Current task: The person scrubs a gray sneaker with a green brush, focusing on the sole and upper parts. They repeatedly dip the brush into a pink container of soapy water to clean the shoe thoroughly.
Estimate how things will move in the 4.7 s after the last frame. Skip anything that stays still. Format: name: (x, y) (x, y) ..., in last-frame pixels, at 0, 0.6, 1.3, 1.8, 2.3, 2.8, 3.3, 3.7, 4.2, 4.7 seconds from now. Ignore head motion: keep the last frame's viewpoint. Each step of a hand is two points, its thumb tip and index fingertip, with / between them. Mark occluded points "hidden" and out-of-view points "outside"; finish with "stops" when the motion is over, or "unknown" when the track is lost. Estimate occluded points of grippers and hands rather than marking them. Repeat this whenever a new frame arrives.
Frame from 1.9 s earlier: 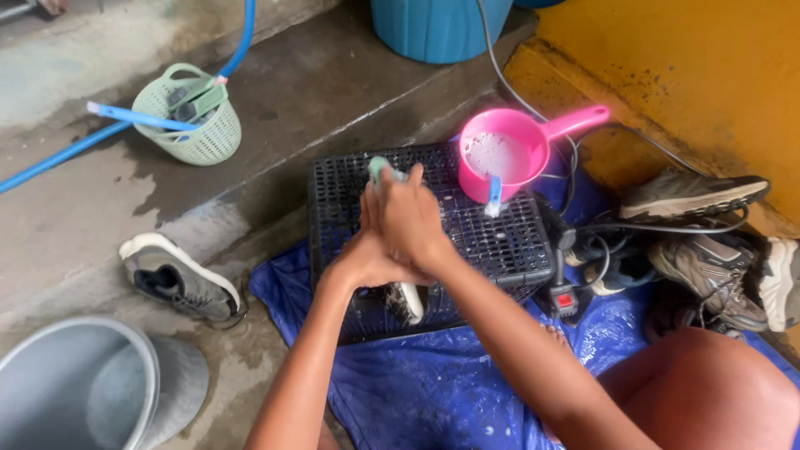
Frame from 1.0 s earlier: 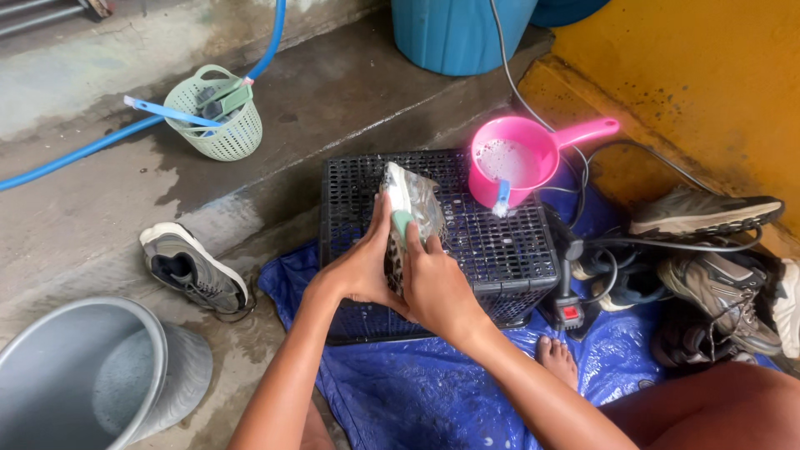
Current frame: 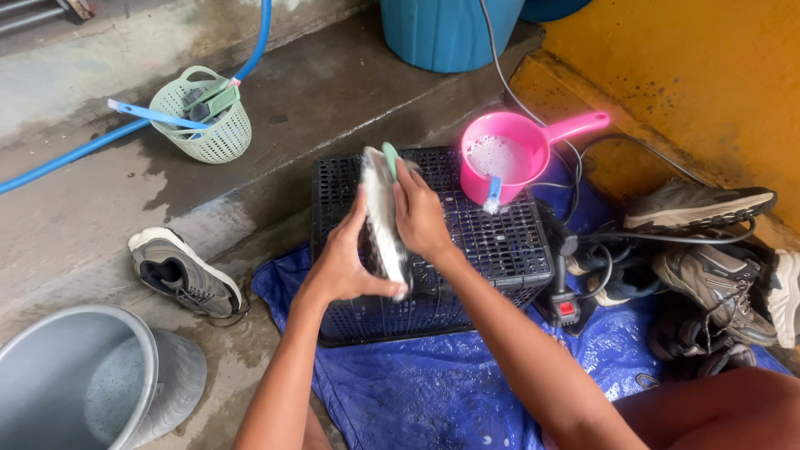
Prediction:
green scrub brush: (391, 162) (379, 181) (390, 233) (384, 211) (379, 204) (382, 201) (384, 198) (392, 226) (388, 234) (388, 248)
left hand: (401, 298)/(358, 187) (421, 300)/(363, 184) (408, 283)/(365, 183) (410, 287)/(365, 182) (405, 289)/(365, 184) (407, 288)/(368, 186) (410, 290)/(368, 185) (406, 291)/(368, 185) (396, 289)/(369, 185) (393, 280)/(374, 189)
right hand: (396, 182)/(394, 154) (387, 199)/(387, 177) (399, 265)/(400, 231) (393, 242)/(395, 212) (384, 235)/(386, 201) (384, 241)/(397, 201) (392, 220)/(396, 196) (393, 264)/(402, 227) (392, 277)/(395, 234) (402, 293)/(395, 243)

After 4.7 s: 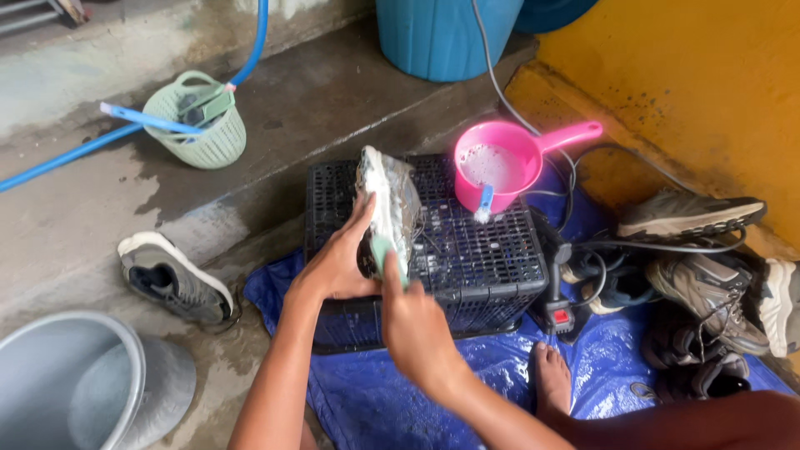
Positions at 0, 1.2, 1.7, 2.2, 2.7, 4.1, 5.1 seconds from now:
green scrub brush: (384, 254) (385, 193) (383, 196) (382, 198) (382, 209) (376, 188) (385, 223)
left hand: (389, 286)/(371, 194) (406, 301)/(374, 187) (404, 295)/(369, 187) (396, 294)/(365, 188) (402, 290)/(366, 189) (390, 282)/(364, 197) (391, 274)/(372, 205)
right hand: (397, 299)/(391, 249) (389, 222)/(395, 190) (389, 224)/(394, 192) (389, 223)/(389, 193) (388, 238)/(391, 209) (376, 212)/(386, 184) (388, 264)/(395, 220)

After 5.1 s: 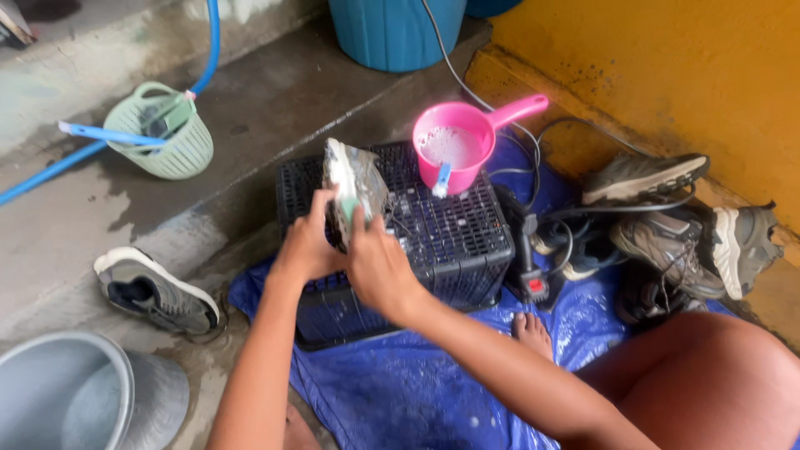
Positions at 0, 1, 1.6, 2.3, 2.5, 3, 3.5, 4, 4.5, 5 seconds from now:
green scrub brush: (352, 212) (345, 221) (348, 206) (348, 185) (355, 219) (347, 216) (339, 220) (349, 198) (356, 168) (354, 162)
left hand: (363, 260)/(338, 197) (359, 264)/(330, 200) (365, 266)/(334, 196) (378, 285)/(336, 185) (362, 270)/(332, 183) (358, 261)/(332, 194) (358, 261)/(334, 199) (368, 264)/(336, 194) (371, 276)/(336, 195) (345, 213)/(328, 173)
right hand: (359, 251)/(362, 209) (360, 261)/(357, 217) (351, 244)/(361, 203) (355, 221)/(358, 180) (363, 268)/(367, 220) (359, 257)/(359, 214) (352, 262)/(350, 217) (345, 240)/(359, 197) (355, 192)/(362, 167) (359, 180)/(356, 161)

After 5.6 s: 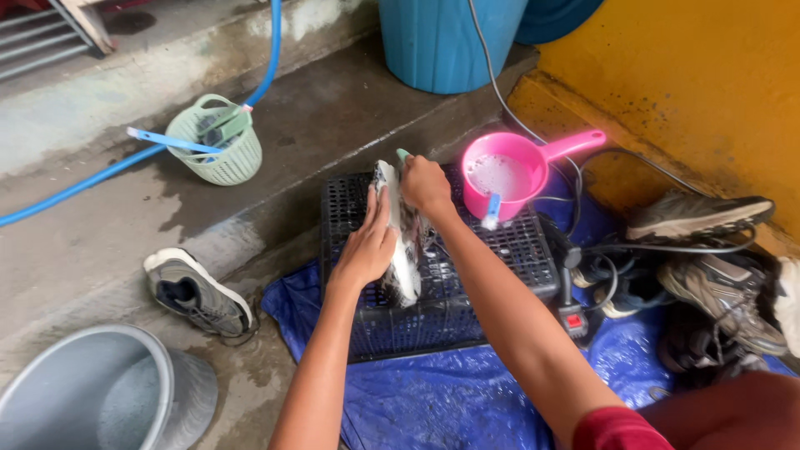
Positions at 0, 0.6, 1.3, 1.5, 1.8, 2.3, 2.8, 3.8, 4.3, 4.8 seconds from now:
green scrub brush: (404, 160) (388, 176) (409, 192) (420, 182) (422, 190) (420, 189) (422, 204) (418, 160) (421, 171) (418, 169)
right hand: (407, 166)/(407, 161) (388, 198)/(389, 182) (406, 213)/(411, 193) (417, 202)/(422, 183) (421, 212)/(425, 191) (416, 208)/(419, 192) (429, 214)/(428, 208) (416, 170)/(416, 161) (421, 181)/(422, 179) (419, 189)/(424, 171)

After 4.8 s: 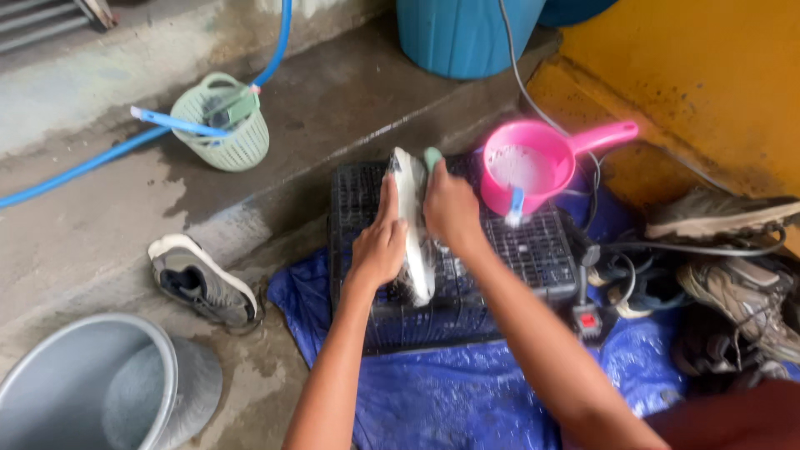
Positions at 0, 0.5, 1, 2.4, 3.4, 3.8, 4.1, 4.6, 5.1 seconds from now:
green scrub brush: (434, 161) (439, 175) (425, 191) (421, 151) (434, 184) (432, 156) (421, 181) (409, 161) (412, 195)
left hand: (395, 219)/(392, 176) (396, 218)/(391, 178) (396, 222)/(394, 178) (399, 223)/(398, 176) (397, 220)/(397, 177) (401, 223)/(398, 176) (403, 227)/(387, 178) (413, 235)/(389, 182) (408, 240)/(397, 184)
right hand: (434, 183)/(439, 164) (438, 194)/(442, 182) (427, 217)/(427, 198) (424, 164)/(423, 153) (431, 207)/(434, 191) (432, 170)/(434, 157) (416, 211)/(421, 187) (416, 193)/(416, 168) (418, 232)/(419, 197)

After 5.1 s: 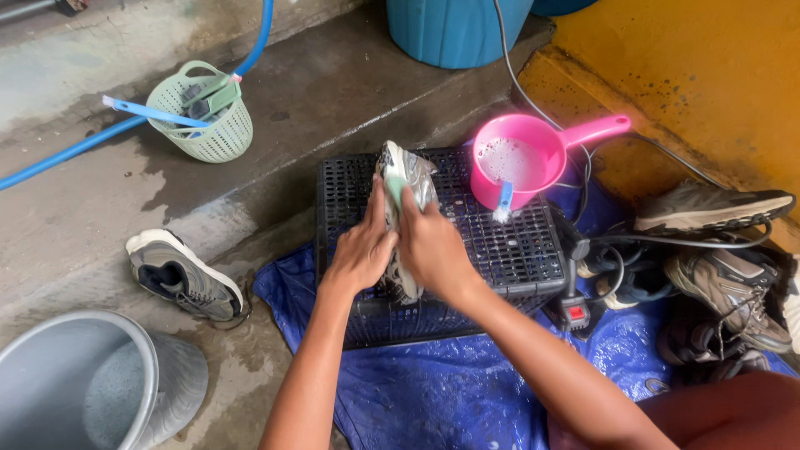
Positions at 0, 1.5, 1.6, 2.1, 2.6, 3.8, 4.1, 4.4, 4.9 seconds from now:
green scrub brush: (398, 190) (412, 193) (414, 204) (427, 223) (400, 234) (399, 219) (401, 185) (405, 260) (488, 126)
left hand: (394, 237)/(382, 179) (393, 234)/(395, 181) (395, 232)/(397, 182) (388, 226)/(399, 184) (380, 211)/(402, 182) (382, 214)/(394, 170) (381, 212)/(392, 166) (383, 213)/(392, 168) (382, 224)/(417, 211)
right hand: (404, 229)/(405, 192) (412, 226)/(416, 199) (416, 236)/(421, 208) (425, 246)/(428, 222) (409, 278)/(413, 234) (404, 262)/(411, 220) (404, 213)/(413, 182) (423, 305)/(410, 266) (496, 144)/(502, 149)

